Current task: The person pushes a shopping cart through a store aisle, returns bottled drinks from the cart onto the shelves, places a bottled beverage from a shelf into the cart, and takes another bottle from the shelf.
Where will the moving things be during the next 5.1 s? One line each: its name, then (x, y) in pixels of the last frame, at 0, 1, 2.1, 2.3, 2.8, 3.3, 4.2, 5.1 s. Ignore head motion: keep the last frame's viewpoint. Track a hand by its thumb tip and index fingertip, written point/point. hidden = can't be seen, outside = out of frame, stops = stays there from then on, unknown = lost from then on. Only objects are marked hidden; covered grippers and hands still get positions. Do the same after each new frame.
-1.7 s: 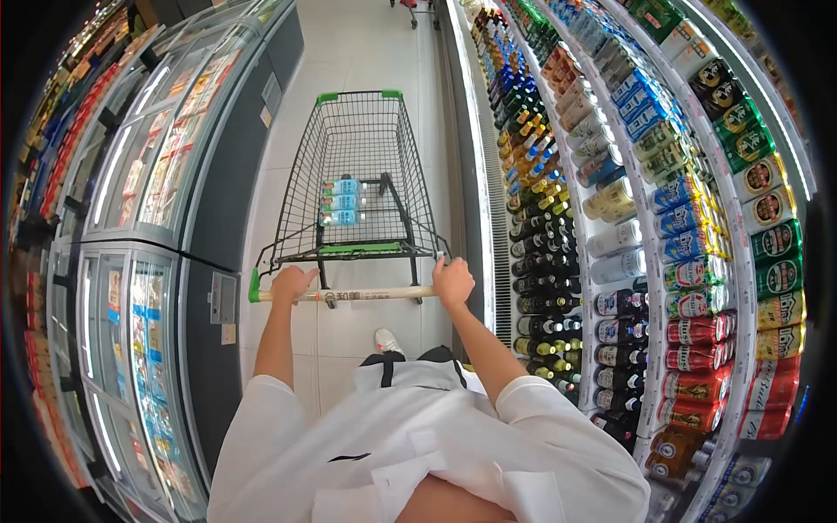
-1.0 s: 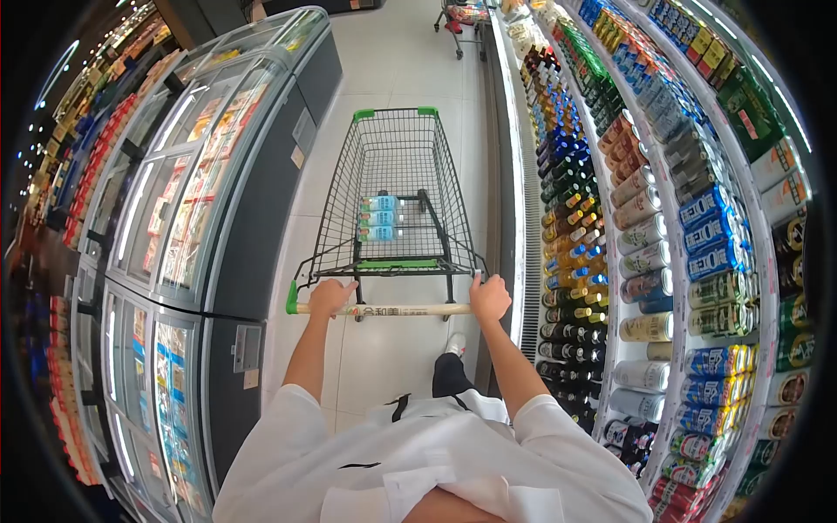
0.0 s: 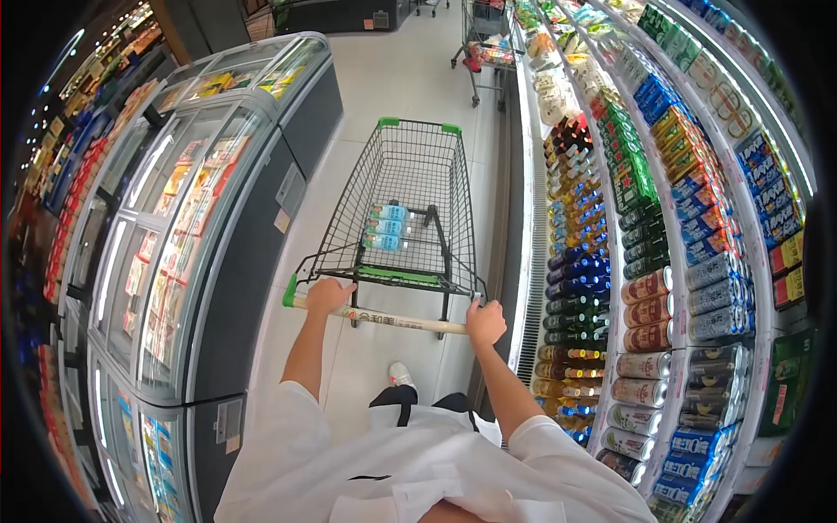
wire shopping cart with green trim: (408, 222) (441, 118) (400, 124) (401, 128) (395, 172) (389, 301) outside outside
left hand: (355, 287)/(339, 294) (439, 186)/(430, 207) (450, 167)/(448, 187) (449, 170)/(454, 185) (462, 215)/(474, 226) (502, 333)/(511, 345) (487, 489)/(501, 478) outside
right hand: (478, 301)/(487, 311) (514, 150)/(530, 159) (473, 104)/(484, 99) (461, 96)/(473, 96) (429, 112)/(434, 108) (391, 178)/(395, 169) (298, 411)/(301, 395) outside

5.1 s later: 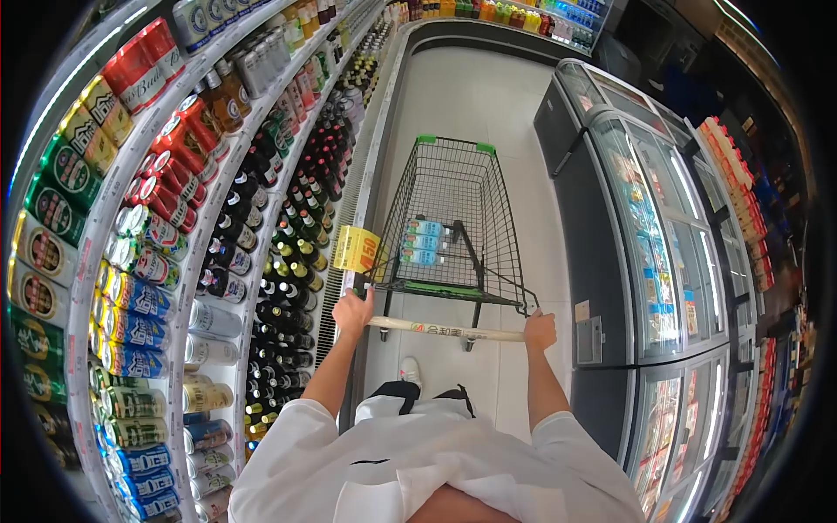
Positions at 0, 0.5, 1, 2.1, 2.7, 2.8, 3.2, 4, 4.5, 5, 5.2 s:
wire shopping cart with green trim: (447, 238) (456, 181) (451, 136) (448, 72) (444, 54) (443, 51) (440, 44) (433, 42) stops
blue-label coconut water bottle: (421, 256) (421, 256) (421, 256) (421, 256) (421, 256) (421, 256) (421, 256) (421, 256) (421, 256) (426, 64) (430, 57)
left hand: (371, 290)/(353, 300) (387, 206)/(374, 220) (400, 147)/(390, 155) (405, 63)/(399, 68) (409, 45)/(401, 48) (409, 44)/(403, 47) (408, 36)/(404, 39) (424, 19)/(419, 19) (423, 56)/(416, 57) (419, 61)/(413, 63) (423, 61)/(418, 66)
right hand: (538, 310)/(544, 320) (540, 229)/(543, 243) (531, 157)/(535, 168) (497, 72)/(500, 76) (488, 52)/(491, 54) (486, 48)/(489, 51) (480, 42)/(483, 44) (459, 27)/(459, 28) (438, 59)/(437, 62) (434, 64)/(434, 67) (434, 49)/(436, 52)

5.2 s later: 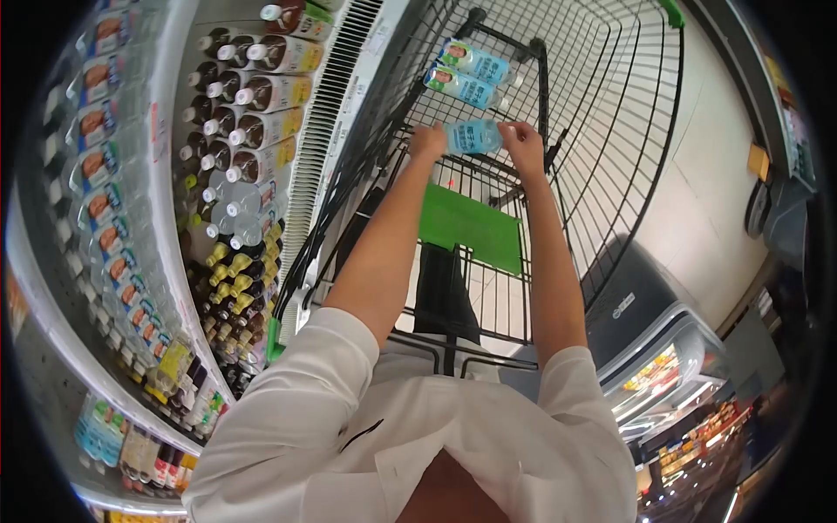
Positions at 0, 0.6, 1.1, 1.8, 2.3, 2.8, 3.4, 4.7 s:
blue-label coconut water bottle: (471, 136) (366, 261) (119, 453) (73, 420) (74, 405) (74, 402) (76, 411) (68, 401)
left hand: (443, 124)/(421, 129) (307, 280)/(382, 259) (111, 444)/(98, 424) (130, 453)/(126, 449) (122, 419)/(111, 407) (123, 418)/(113, 410) (124, 416)/(115, 409) (115, 422)/(115, 433)
right hand: (498, 126)/(503, 129) (146, 445)/(163, 472) (132, 511)/(121, 514) (69, 441)/(64, 435) (67, 431)/(52, 409) (65, 427)/(50, 402) (65, 430)/(54, 406) (90, 413)/(64, 380)

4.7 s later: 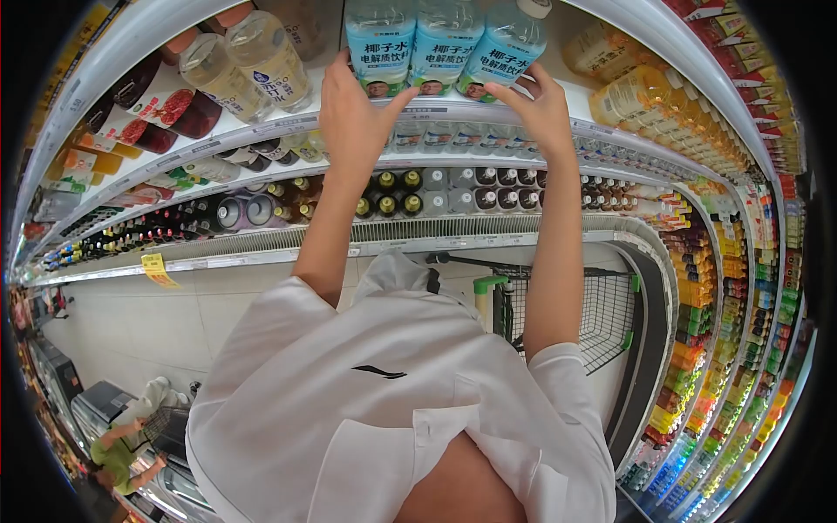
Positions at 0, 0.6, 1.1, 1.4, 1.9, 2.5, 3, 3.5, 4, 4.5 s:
blue-label coconut water bottle: (540, 297) (540, 297) (540, 297) (540, 297) (540, 297) (540, 297) (540, 297) (534, 297) (549, 334) (574, 278)
left hand: (410, 91)/(351, 54) (405, 93)/(357, 55) (400, 93)/(358, 56) (392, 95)/(358, 63) (401, 141)/(391, 127) (565, 302)/(567, 298) (522, 315)/(525, 306) (524, 292)/(531, 286) (542, 343)/(543, 324) (557, 297)/(580, 270)
right hand: (486, 87)/(510, 59) (469, 93)/(501, 63) (472, 93)/(505, 62) (474, 94)/(502, 65) (542, 194)/(547, 197) (546, 354)/(543, 357) (513, 344)/(510, 345) (502, 323)/(496, 324) (559, 340)/(541, 331) (595, 268)/(582, 256)

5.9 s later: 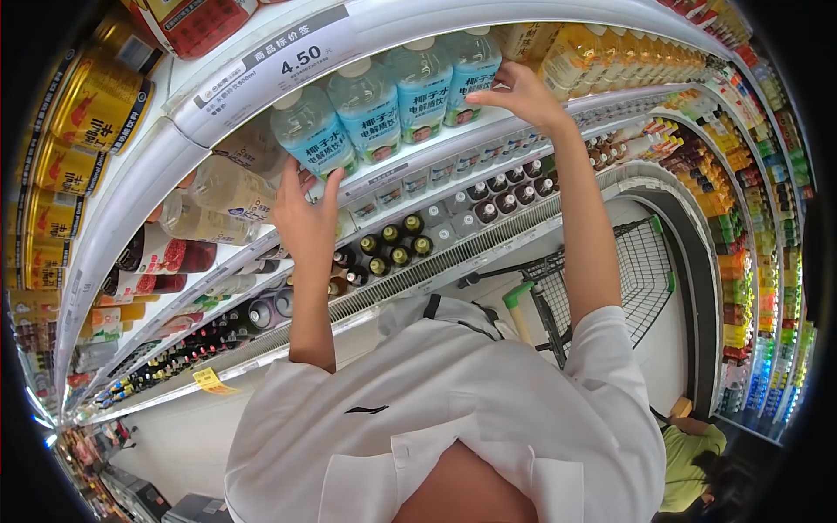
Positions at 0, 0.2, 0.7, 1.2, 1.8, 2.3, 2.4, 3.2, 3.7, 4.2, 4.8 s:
blue-label coconut water bottle: (585, 268) (585, 268) (585, 268) (585, 268) (585, 268) (579, 279) (573, 292) (559, 200) (520, 64) (510, 70) (512, 70)
left hand: (341, 176)/(297, 153) (337, 173)/(299, 152) (336, 172)/(300, 162) (531, 271)/(531, 271) (570, 283)/(570, 277) (573, 292)/(565, 279) (578, 303)/(562, 297) (542, 245)/(527, 217) (382, 182)/(358, 163) (343, 170)/(300, 152) (346, 170)/(308, 153)
right hand: (468, 99)/(473, 70) (469, 105)/(473, 76) (490, 117)/(504, 82) (579, 329)/(577, 340) (563, 305)/(560, 307) (558, 310)/(551, 315) (574, 313)/(560, 316) (561, 204)/(576, 178) (521, 86)/(537, 39) (519, 73)/(523, 27) (517, 81)/(519, 36)

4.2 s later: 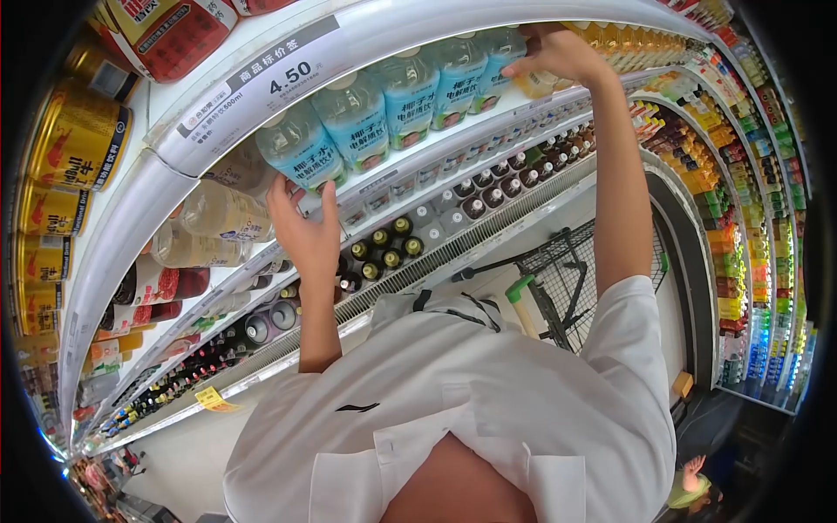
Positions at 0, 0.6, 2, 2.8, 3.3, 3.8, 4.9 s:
wire shopping cart with green trim: (578, 278) (578, 278) (604, 286) (660, 265) (677, 271) (686, 279) (699, 282)
left hand: (331, 186)/(284, 171) (334, 186)/(293, 172) (575, 285)/(555, 278) (660, 241)/(650, 233) (686, 249)/(678, 239) (693, 271)/(689, 261) (706, 312)/(704, 308)
right hand: (505, 71)/(506, 22) (502, 79)/(501, 31) (603, 403)/(602, 406) (671, 346)/(664, 355) (680, 350)/(675, 355) (695, 358)/(693, 360) (726, 339)/(719, 349)

